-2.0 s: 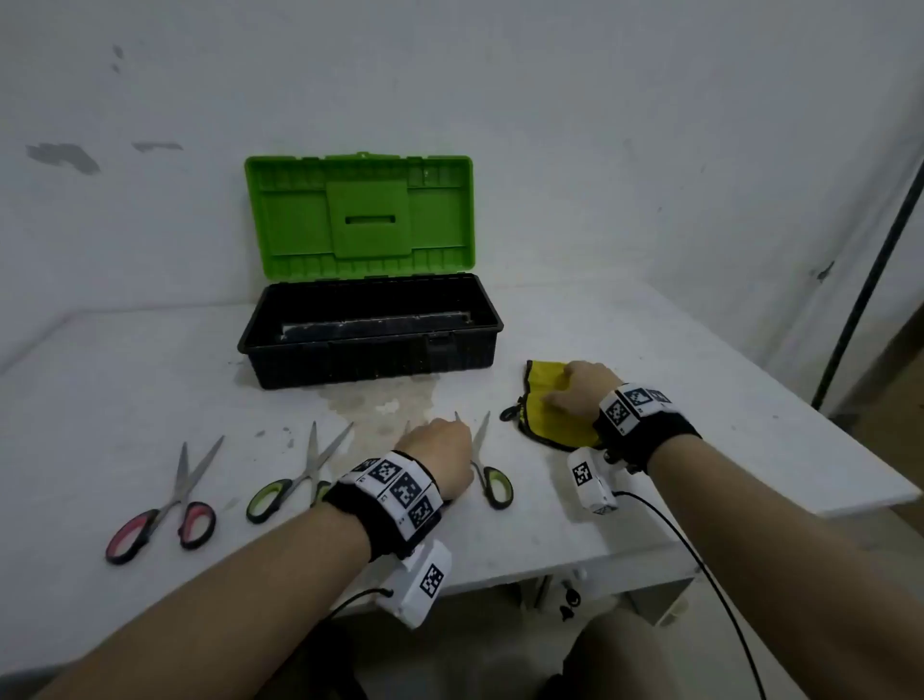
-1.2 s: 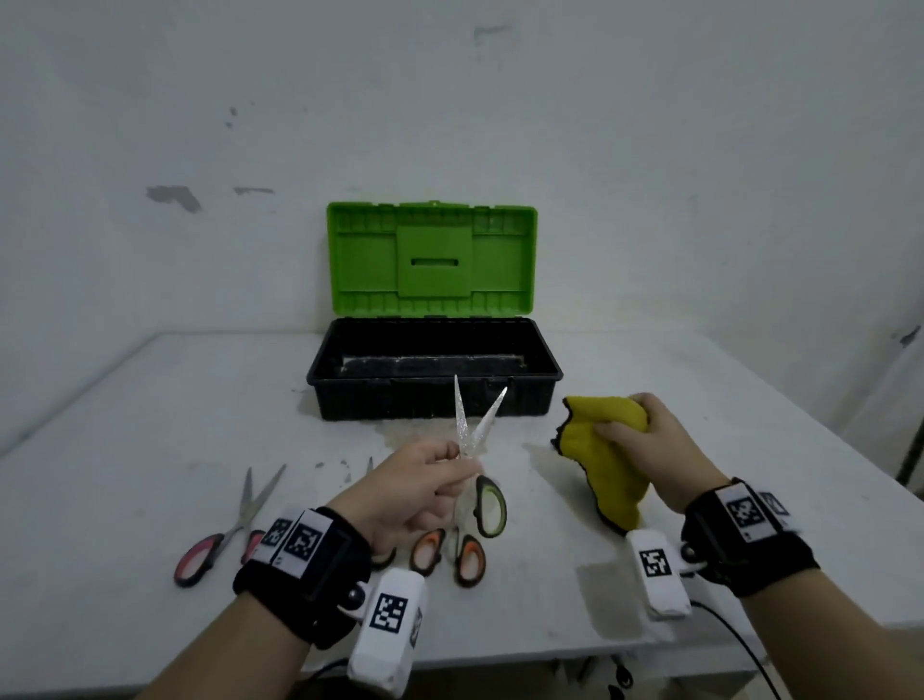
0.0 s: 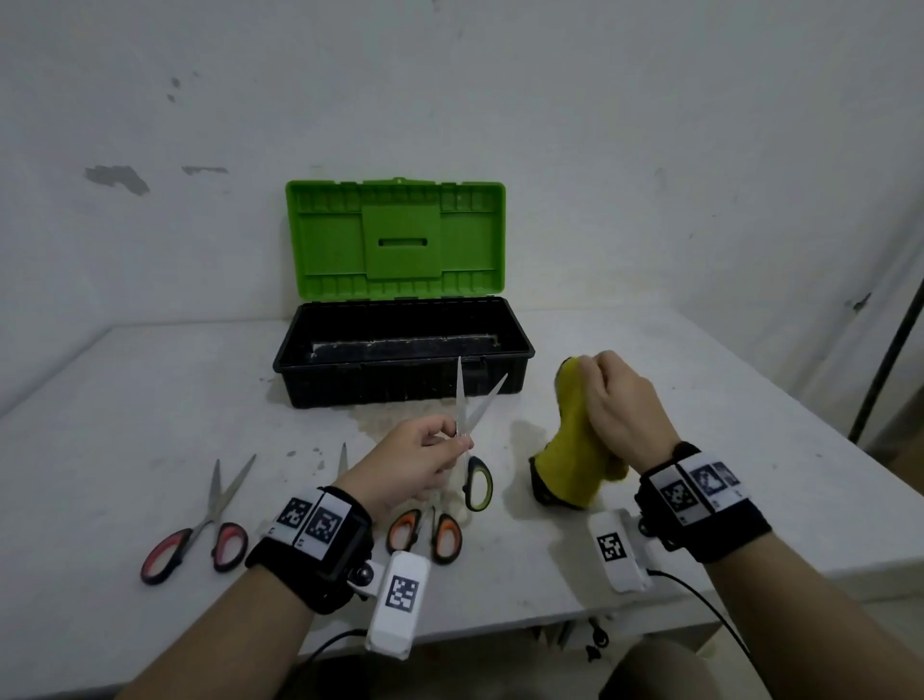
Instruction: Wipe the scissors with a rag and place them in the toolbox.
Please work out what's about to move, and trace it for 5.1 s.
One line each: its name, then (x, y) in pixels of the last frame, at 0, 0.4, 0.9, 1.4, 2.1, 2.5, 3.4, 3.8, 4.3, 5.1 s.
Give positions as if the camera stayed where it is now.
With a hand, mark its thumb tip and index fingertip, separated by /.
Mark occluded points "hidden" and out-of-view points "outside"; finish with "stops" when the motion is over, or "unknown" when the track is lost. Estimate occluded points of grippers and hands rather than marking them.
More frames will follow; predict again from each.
green and black handled scissors: (465, 439) (467, 435) (467, 445) (470, 449) (477, 446) (477, 442) (484, 446) (485, 450) stops
yellow rag with black trim: (573, 440) (570, 408) (555, 485) (546, 492) (535, 500) (531, 505) (542, 491) (549, 490) (540, 507) (575, 480)
left hand: (467, 437)/(463, 454) (469, 434)/(461, 447) (467, 443)/(454, 453) (468, 446)/(457, 456) (480, 451)/(465, 459) (478, 447)/(470, 459) (483, 451)/(471, 462) (487, 454)/(474, 462) (484, 456)/(470, 466) (474, 464)/(471, 461)
right hand: (585, 360)/(587, 385) (587, 347)/(594, 361) (543, 420)/(552, 418) (524, 422)/(525, 424) (505, 440)/(502, 424) (487, 450)/(487, 427) (514, 433)/(511, 420) (513, 424)/(510, 417) (503, 446)/(496, 436) (558, 409)/(557, 405)

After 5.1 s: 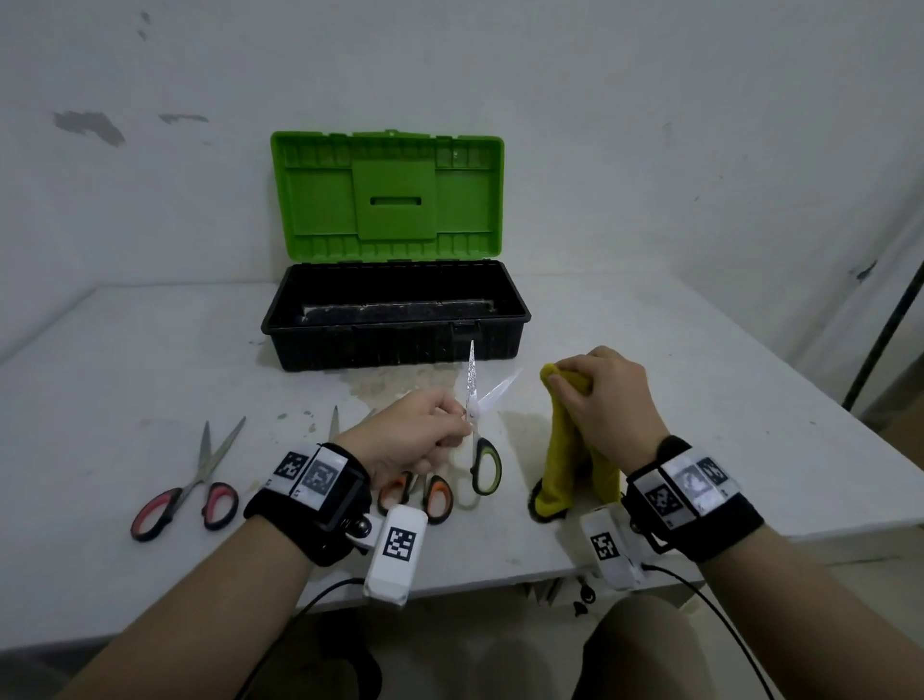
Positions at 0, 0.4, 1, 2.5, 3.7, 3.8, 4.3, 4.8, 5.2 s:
green and black handled scissors: (475, 419) (470, 411) (480, 416) (474, 421) (483, 420) (481, 416) (488, 444) (495, 460) (492, 413)
yellow rag with black trim: (567, 443) (564, 442) (530, 457) (546, 432) (536, 493) (552, 483) (526, 494) (529, 496) (546, 470)
left hand: (467, 426)/(463, 423) (466, 411)/(469, 416) (475, 409)/(481, 425) (473, 421)/(470, 436) (480, 424)/(480, 436) (470, 416)/(476, 428) (463, 385)/(462, 406) (473, 385)/(469, 404) (467, 386)/(476, 408)
right hand: (552, 372)/(552, 368) (547, 370)/(547, 370) (493, 410)/(483, 396) (509, 374)/(504, 366) (502, 425)/(495, 413) (518, 411)/(512, 403) (479, 426)/(476, 415) (483, 422)/(482, 417) (507, 399)/(503, 395)

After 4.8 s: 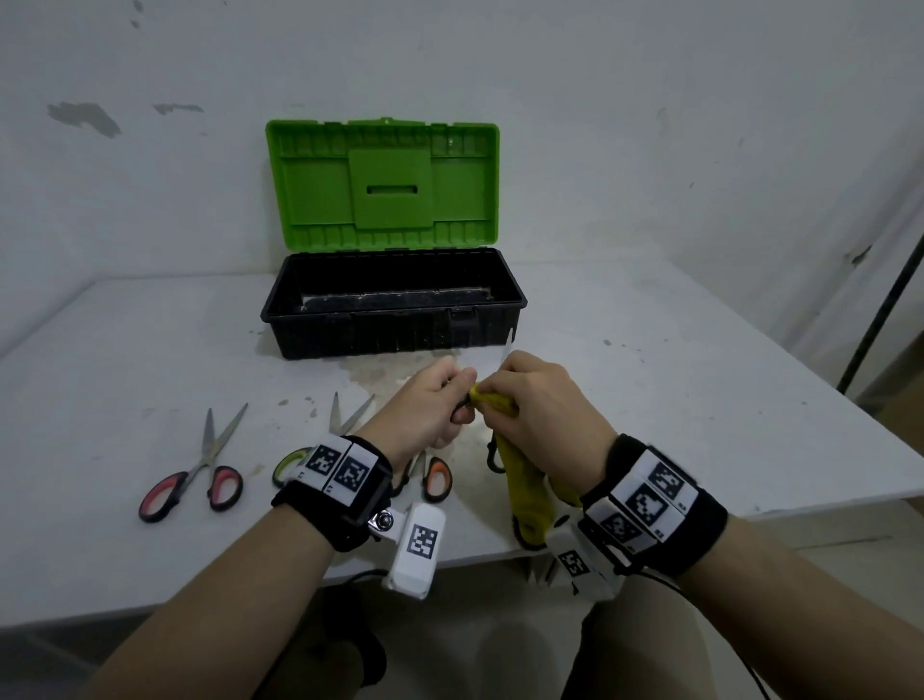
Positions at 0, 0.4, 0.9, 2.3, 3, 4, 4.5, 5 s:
green and black handled scissors: (492, 440) (489, 395) (488, 396) (460, 368) (461, 395) (483, 399) (485, 405) (476, 407)
yellow rag with black trim: (525, 473) (542, 448) (538, 468) (557, 447) (553, 440) (535, 448) (534, 459) (548, 434)
left hand: (471, 368)/(466, 387) (465, 369)/(473, 390) (474, 381)/(479, 403) (471, 371)/(474, 364) (459, 390)/(461, 403) (483, 399)/(473, 400) (488, 406)/(475, 404) (475, 409)/(466, 405)
right hand: (480, 403)/(479, 398) (503, 380)/(499, 377) (491, 400)/(485, 393) (526, 378)/(524, 375) (530, 378)/(525, 365) (505, 384)/(503, 371) (493, 398)/(492, 388) (521, 375)/(521, 366)

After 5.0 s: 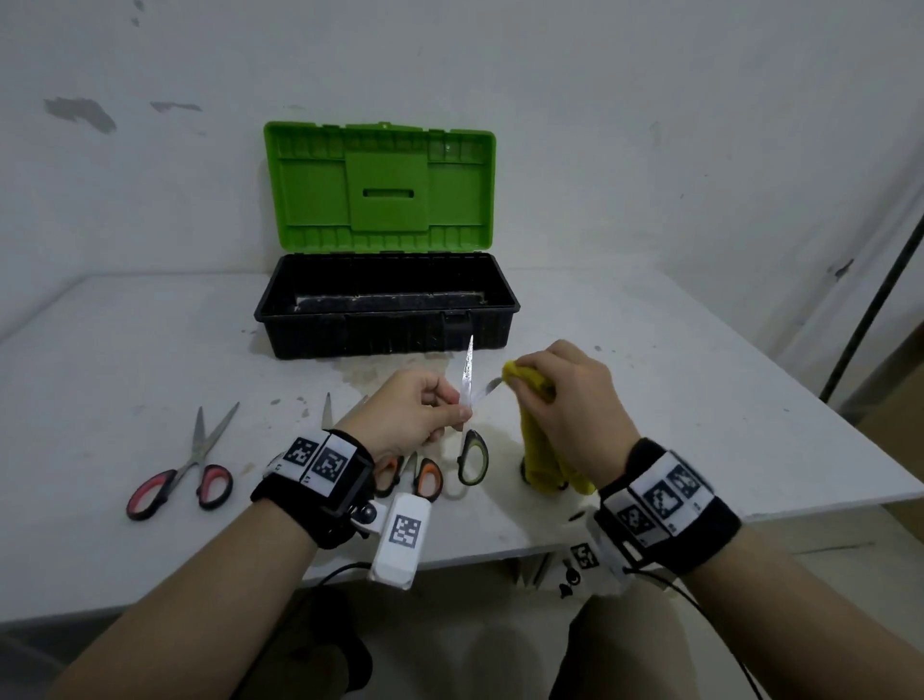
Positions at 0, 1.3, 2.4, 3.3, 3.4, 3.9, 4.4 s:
green and black handled scissors: (468, 408) (462, 413) (477, 397) (483, 393) (484, 393) (484, 398) (482, 416)
yellow rag with black trim: (539, 436) (543, 432) (532, 455) (527, 459) (527, 457) (532, 454) (532, 477)
left hand: (467, 411)/(458, 407) (459, 415)/(452, 413) (468, 398)/(461, 375) (468, 389)/(471, 375) (473, 387)/(471, 370) (471, 395)/(475, 382) (472, 407)/(475, 400)
right hand: (513, 378)/(513, 369) (522, 369)/(522, 362) (506, 385)/(504, 377) (499, 391)/(496, 378) (500, 390)/(500, 378) (508, 390)/(506, 374) (489, 416)/(487, 404)

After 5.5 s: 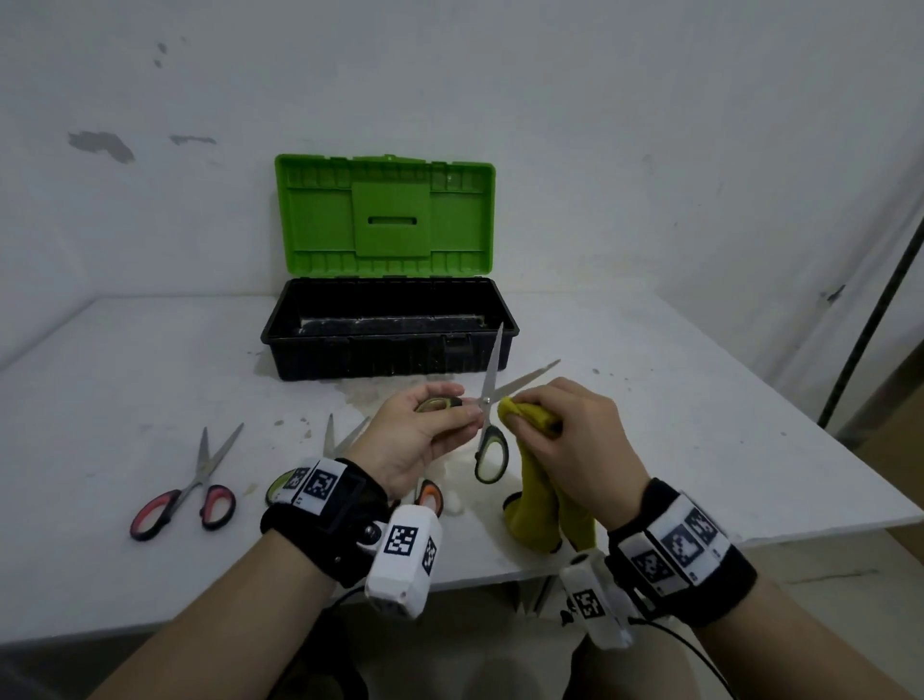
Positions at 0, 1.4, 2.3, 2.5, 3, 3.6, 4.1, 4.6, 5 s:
green and black handled scissors: (487, 404) (445, 401) (452, 414) (462, 423) (458, 420) (451, 401) (462, 407) (442, 397) (471, 379)
yellow rag with black trim: (539, 483) (535, 493) (495, 483) (516, 484) (511, 478) (518, 486) (520, 467) (590, 444) (581, 469)
left hand: (474, 411)/(464, 390) (445, 382)/(448, 393) (441, 374)/(460, 399) (437, 378)/(449, 403) (429, 371)/(443, 393) (410, 365)/(428, 385) (455, 394)/(463, 417) (436, 386)/(446, 405) (468, 371)/(475, 386)
right hand: (508, 417)/(508, 404) (506, 421)/(508, 414) (462, 413)/(461, 410) (481, 408)/(485, 409) (476, 417)/(477, 413) (499, 407)/(501, 406) (499, 387)/(498, 382) (586, 374)/(589, 375) (548, 398)/(554, 398)

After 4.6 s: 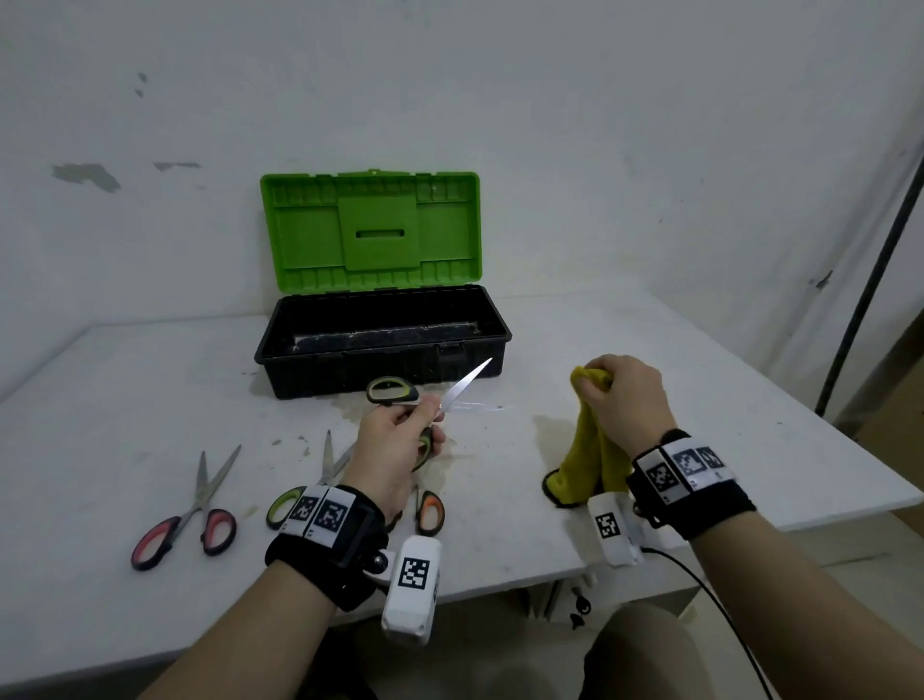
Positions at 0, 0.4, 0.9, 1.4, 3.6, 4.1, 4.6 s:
green and black handled scissors: (437, 407) (465, 387) (495, 371) (503, 367) hidden hidden hidden
yellow rag with black trim: (588, 445) (580, 471) (586, 452) stops
left hand: (431, 397)/(442, 415) (461, 379)/(469, 394) (486, 367)/(501, 381) (468, 407)/(469, 405) (260, 342)/(263, 342) (337, 359)/(337, 358) (412, 499)/(397, 496)
right hand: (579, 376)/(582, 376) (542, 402)/(548, 402) (490, 420)/(496, 443) (512, 401)/(519, 438) unknown

